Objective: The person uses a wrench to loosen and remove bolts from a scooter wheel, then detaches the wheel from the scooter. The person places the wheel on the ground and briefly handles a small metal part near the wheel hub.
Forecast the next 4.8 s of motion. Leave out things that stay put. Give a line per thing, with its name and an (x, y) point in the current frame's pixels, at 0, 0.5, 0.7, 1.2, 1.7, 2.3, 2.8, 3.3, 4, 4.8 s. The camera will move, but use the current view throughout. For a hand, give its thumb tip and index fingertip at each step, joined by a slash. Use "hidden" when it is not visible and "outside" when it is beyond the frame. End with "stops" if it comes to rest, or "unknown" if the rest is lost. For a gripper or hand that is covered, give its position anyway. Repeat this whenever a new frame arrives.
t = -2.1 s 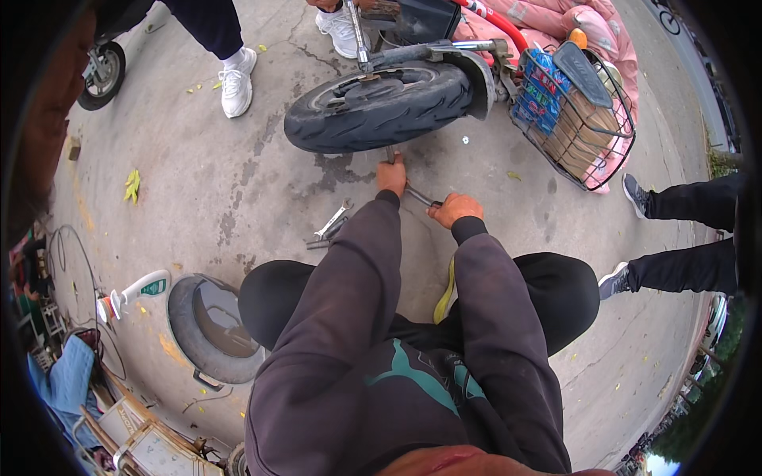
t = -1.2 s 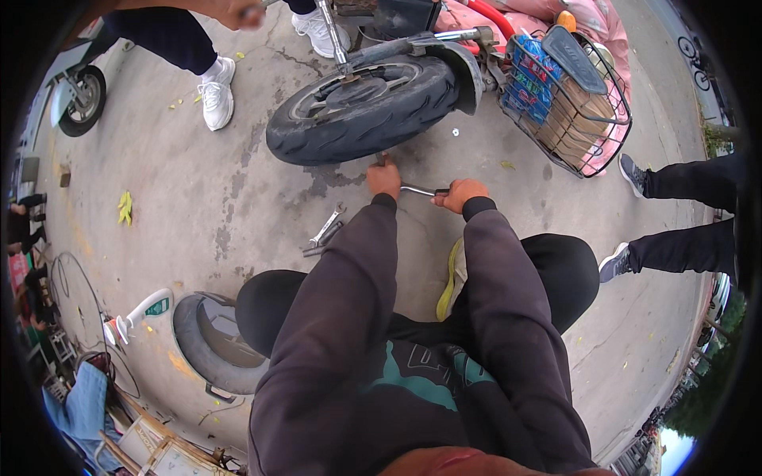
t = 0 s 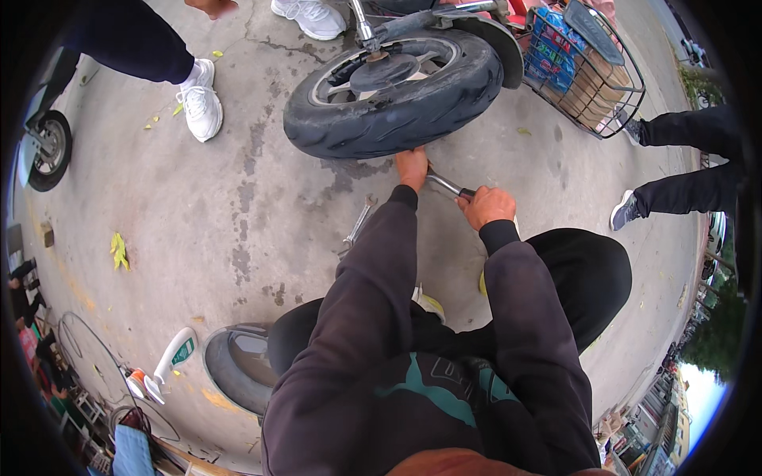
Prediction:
ratchet wrench with dark grip: (454, 188) (451, 208) (448, 183) (449, 158) (442, 156) (442, 160) (441, 156) (446, 157) (458, 169) (459, 176)
left hand: (418, 137)/(421, 142) (422, 147)/(421, 155) (414, 128)/(415, 144) (403, 135)/(408, 145) (390, 127)/(398, 147) (394, 129)/(399, 149) (392, 130)/(399, 151) (400, 141)/(390, 138) (418, 137)/(411, 130) (422, 162)/(417, 149)
right hand: (460, 201)/(479, 202) (456, 217)/(476, 218) (458, 196)/(478, 197) (464, 164)/(477, 151) (457, 160)/(464, 149) (455, 169)/(461, 157) (454, 161)/(464, 150) (454, 163)/(469, 153) (460, 179)/(486, 176) (463, 186)/(488, 184)

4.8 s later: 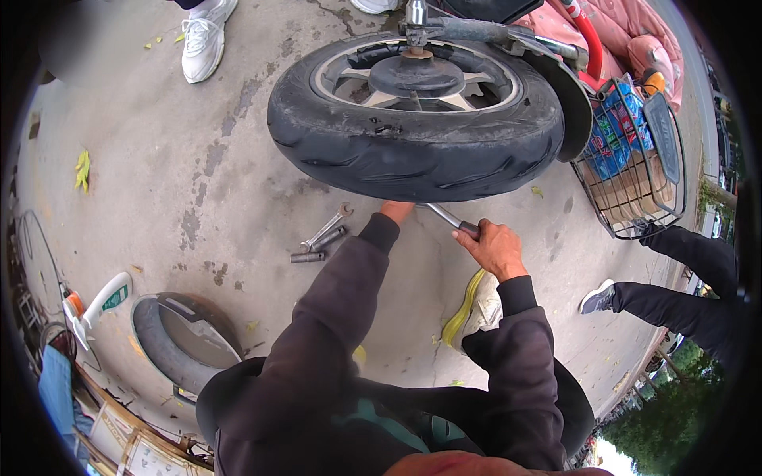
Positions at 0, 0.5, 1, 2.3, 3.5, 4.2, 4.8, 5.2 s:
ratchet wrench with dark grip: (452, 220) (451, 186) (454, 204) (438, 245) (444, 200) (457, 205) (456, 240) (443, 246)
left hand: (420, 188)/(420, 172) (414, 175)/(413, 158) (416, 155)/(411, 142) (448, 179)/(447, 159) (411, 150)/(407, 147) (424, 160)/(417, 149) (448, 186)/(445, 168) (448, 179)/(445, 157)
right hand: (454, 235)/(480, 241) (460, 195)/(475, 186) (460, 217)/(481, 219) (432, 262)/(456, 280) (458, 209)/(474, 209) (460, 222)/(483, 217) (447, 253)/(472, 267) (436, 269)/(459, 280)

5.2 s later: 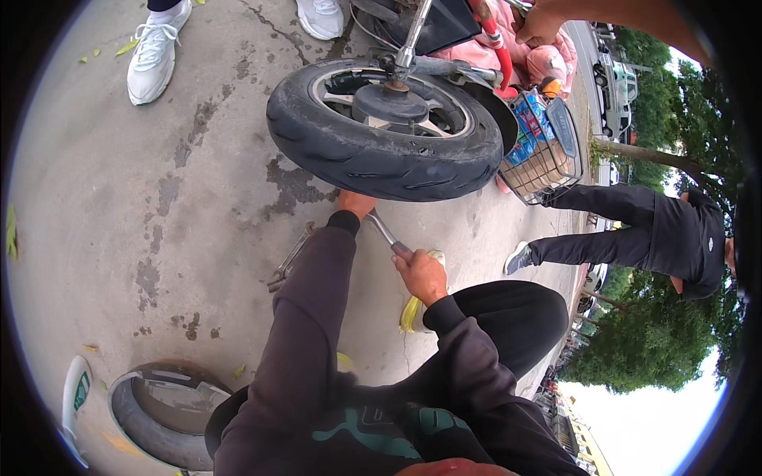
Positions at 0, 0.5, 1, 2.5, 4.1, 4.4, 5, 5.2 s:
ratchet wrench with dark grip: (389, 238) (384, 212) (380, 209) (385, 197) (392, 208) (394, 217) (381, 231) (387, 229)
left hand: (381, 180)/(374, 162) (351, 172)/(347, 167) (343, 161)/(339, 158) (354, 157)/(344, 171) (365, 166)/(360, 156) (365, 179)/(362, 168) stops
right hand: (391, 259)/(411, 263) (396, 225)/(412, 222) (395, 216)/(402, 216) (395, 212)/(403, 200) (401, 221)/(417, 216) (400, 229)/(417, 230) (382, 245)/(400, 253) (389, 243)/(409, 247)

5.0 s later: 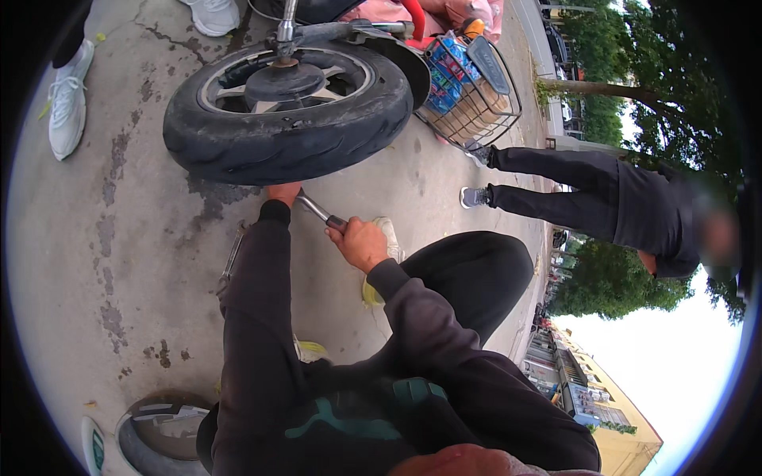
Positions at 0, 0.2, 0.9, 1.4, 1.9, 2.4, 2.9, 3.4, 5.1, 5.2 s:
ratchet wrench with dark grip: (323, 214) (329, 211) (311, 182) (319, 178) (343, 202) (320, 203) (303, 183) (306, 180) (357, 230) (345, 223)
left hand: (295, 165)/(291, 155) (294, 165)/(290, 154) (268, 160)/(268, 166) (282, 157)/(275, 147) (302, 174)/(295, 159) (283, 163)/(278, 153) (249, 153)/(249, 163) (262, 159)/(255, 148) (323, 172)/(315, 157) (321, 178)/(314, 165)
right hand: (325, 229)/(346, 232) (332, 224)/(354, 224) (331, 188)/(339, 177) (334, 185)/(347, 181) (342, 210)/(366, 212) (331, 218)/(350, 223) (330, 194)/(340, 184) (329, 178)/(339, 178) (348, 236)/(368, 238) (352, 234)/(369, 236)

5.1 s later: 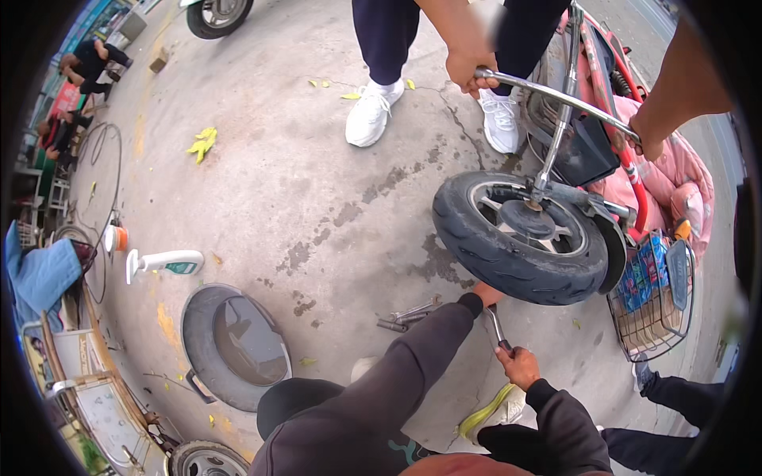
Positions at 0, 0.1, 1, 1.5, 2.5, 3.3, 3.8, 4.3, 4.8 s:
ratchet wrench with dark grip: (499, 332) (494, 321) (492, 273) (497, 256) (502, 283) (481, 305) (493, 282) (484, 284) (486, 286)
left hand: (503, 269)/(504, 254) (499, 274)/(499, 260) (466, 223)/(459, 223) (479, 218)/(470, 225) (492, 238)/(487, 225) (490, 258)/(492, 245) (488, 226)/(476, 241) (474, 221)/(466, 240) (470, 218)/(465, 229)
right hand: (490, 330)/(502, 343) (493, 331)/(504, 343) (502, 285)/(510, 292) (508, 269)/(521, 260) (505, 293)/(521, 302) (475, 320)/(486, 331) (503, 299)/(512, 295) (500, 304)/(502, 304) (501, 298)/(497, 310)

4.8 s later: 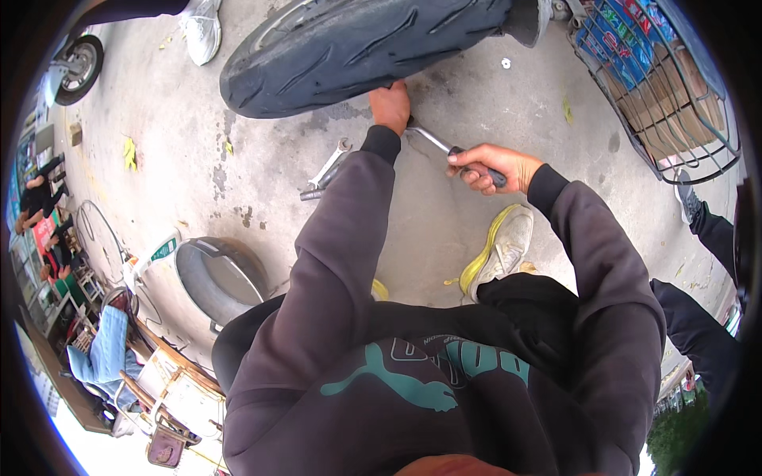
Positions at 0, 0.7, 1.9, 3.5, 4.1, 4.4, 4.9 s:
ratchet wrench with dark grip: (441, 144) (401, 171) (374, 155) (432, 161) (365, 150) (377, 139) (457, 120)
left hand: (399, 69)/(400, 84) (403, 108)/(399, 115) (406, 71)/(392, 93) (411, 106)/(410, 111) (415, 83)/(413, 100) (414, 69)/(409, 90) (410, 71)/(404, 95)
right hand: (453, 156)/(457, 173) (382, 187)/(389, 198) (344, 181)/(345, 181) (432, 178)/(440, 183) (341, 161)/(346, 162) (336, 166)/(340, 166) (474, 130)/(478, 143)

